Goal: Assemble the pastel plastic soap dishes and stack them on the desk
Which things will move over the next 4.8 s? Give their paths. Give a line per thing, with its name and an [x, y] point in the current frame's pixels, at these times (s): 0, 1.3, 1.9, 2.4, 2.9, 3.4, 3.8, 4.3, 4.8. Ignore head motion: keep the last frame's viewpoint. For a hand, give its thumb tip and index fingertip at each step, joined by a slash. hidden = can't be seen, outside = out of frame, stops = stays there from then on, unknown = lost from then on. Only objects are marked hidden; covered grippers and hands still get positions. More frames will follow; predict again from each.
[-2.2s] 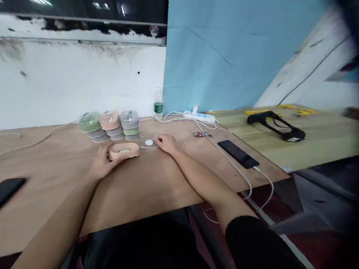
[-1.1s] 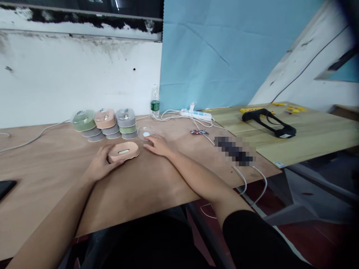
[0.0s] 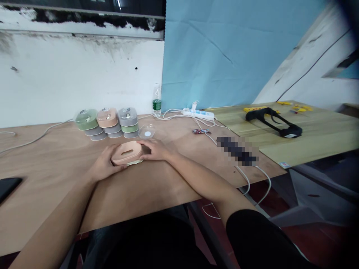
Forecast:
peach slotted soap dish: [127, 153] hidden [162, 130] [163, 125] stops
cream soap dish tray: [134, 162] [128, 153] [127, 154] [128, 154] [129, 154] [129, 154] [131, 154] [123, 147] [170, 111]
left hand: [126, 165]/[121, 144] [124, 162]/[121, 146] [125, 162]/[122, 147] [126, 162]/[121, 147] [126, 163]/[124, 148] [127, 163]/[125, 150] [128, 163]/[126, 149] [119, 153]/[117, 146] [121, 155]/[118, 144]

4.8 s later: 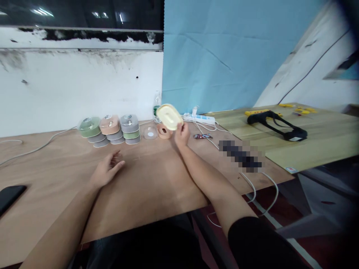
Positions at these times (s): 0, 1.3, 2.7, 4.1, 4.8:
cream soap dish tray: [170, 117] [177, 131] [176, 134] stops
gray slotted soap dish: [130, 125] [130, 125] [131, 162] [118, 149] [127, 157]
cream soap dish tray: hidden hidden [133, 175] [152, 132] [187, 124]
clear plastic lid: [129, 120] [129, 120] [130, 157] hidden hidden
right hand: [179, 125]/[178, 124] [182, 129]/[186, 125] [140, 176]/[135, 154] [161, 141]/[161, 139] [192, 125]/[191, 128]

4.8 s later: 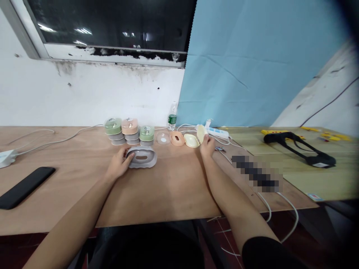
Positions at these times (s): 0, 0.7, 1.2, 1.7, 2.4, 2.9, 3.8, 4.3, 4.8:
gray slotted soap dish: [141, 157] [142, 159] [143, 159] [142, 159] [143, 160] [142, 159] [153, 144] [178, 136] [177, 135]
cream soap dish tray: [201, 134] [206, 137] [192, 138] stops
left hand: [133, 153]/[132, 148] [134, 154]/[132, 148] [134, 154]/[132, 149] [134, 154]/[133, 149] [135, 155]/[134, 150] [133, 154]/[134, 151] [137, 156]/[136, 150] [143, 172]/[142, 156] [141, 176]/[142, 157]
right hand: [206, 136]/[205, 139] [211, 139]/[205, 142] [200, 141]/[198, 145] [199, 141]/[198, 145] [195, 141]/[195, 145] [192, 139]/[191, 140] [163, 157]/[165, 148] [179, 140]/[184, 136] [179, 141]/[184, 137]

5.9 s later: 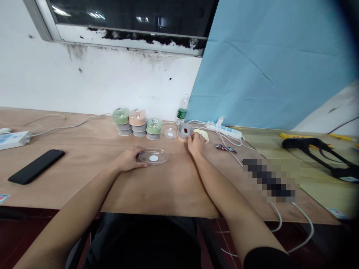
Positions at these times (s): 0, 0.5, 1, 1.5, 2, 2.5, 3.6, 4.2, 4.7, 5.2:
clear plastic lid: [153, 157] [151, 149] [170, 131] stops
green slotted soap dish: [154, 128] [154, 128] [154, 128] [154, 128] [154, 128] [154, 128] [152, 127] [155, 127] [150, 151] [148, 152]
clear plastic lid: [154, 123] [154, 123] [154, 123] [154, 123] [154, 123] [154, 123] [153, 123] [156, 123] [151, 148] [150, 147]
left hand: [147, 165]/[148, 151] [144, 150]/[142, 150] [143, 150]/[142, 141] [147, 158]/[147, 149] [147, 158]/[147, 151] [147, 159]/[147, 151] [147, 159]/[147, 152] [147, 159]/[147, 151] [144, 147]/[143, 138] [145, 152]/[143, 140]
right hand: [190, 136]/[192, 135] [174, 144]/[171, 139] [172, 145]/[171, 145] [178, 138]/[176, 136] [174, 137]/[174, 134] [174, 137]/[172, 134] [153, 134]/[159, 125] [155, 132]/[159, 124] [158, 164]/[156, 152] [158, 162]/[157, 150]

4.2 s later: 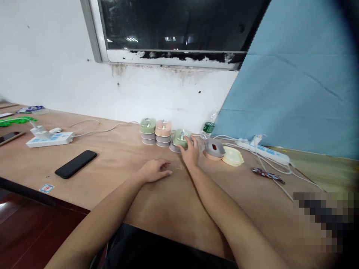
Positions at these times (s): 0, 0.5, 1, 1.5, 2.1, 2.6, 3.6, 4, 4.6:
green slotted soap dish: [181, 140] [178, 166] [175, 166] [173, 164] [174, 165] [176, 165] [176, 166] [173, 164] [178, 158]
clear plastic lid: [182, 135] [178, 162] [176, 161] [184, 153] [199, 145] stops
cream soap dish tray: hidden hidden [175, 179] hidden hidden hidden hidden hidden [171, 168]
left hand: [172, 173]/[171, 164] [170, 160]/[169, 149] [170, 165]/[168, 152] [170, 169]/[164, 147] [170, 169]/[165, 150] [170, 169]/[167, 154] [170, 169]/[168, 157] [168, 165]/[164, 157] [170, 170]/[165, 145]
right hand: [180, 145]/[185, 137] [184, 181]/[183, 167] [183, 178]/[183, 165] [195, 162]/[194, 157] [203, 149]/[203, 150] [193, 154]/[194, 150] [199, 150]/[201, 144] [174, 176]/[173, 156] [180, 165]/[180, 154]

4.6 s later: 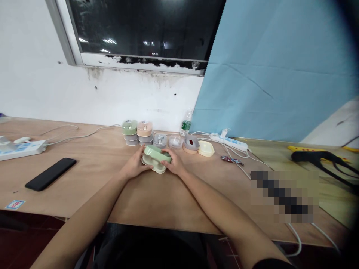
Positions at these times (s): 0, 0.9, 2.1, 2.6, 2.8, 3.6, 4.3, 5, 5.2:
green slotted soap dish: [157, 155] [175, 131] [192, 139] stops
cream soap dish tray: [154, 165] [154, 161] [153, 161] [153, 161] [153, 161] [150, 155] [220, 137] [205, 146] [205, 146]
left hand: [152, 166]/[147, 145] [157, 168]/[155, 155] [153, 171]/[150, 159] [153, 172]/[150, 159] [153, 172]/[150, 159] [148, 152]/[152, 157] [153, 166]/[151, 167] stops
right hand: [161, 161]/[161, 151] [179, 149]/[176, 144] [195, 145]/[192, 141] [197, 148]/[191, 142] [198, 147]/[194, 141] [159, 166]/[156, 158] [220, 145]/[223, 142] [207, 148]/[209, 146] [206, 148]/[207, 148]

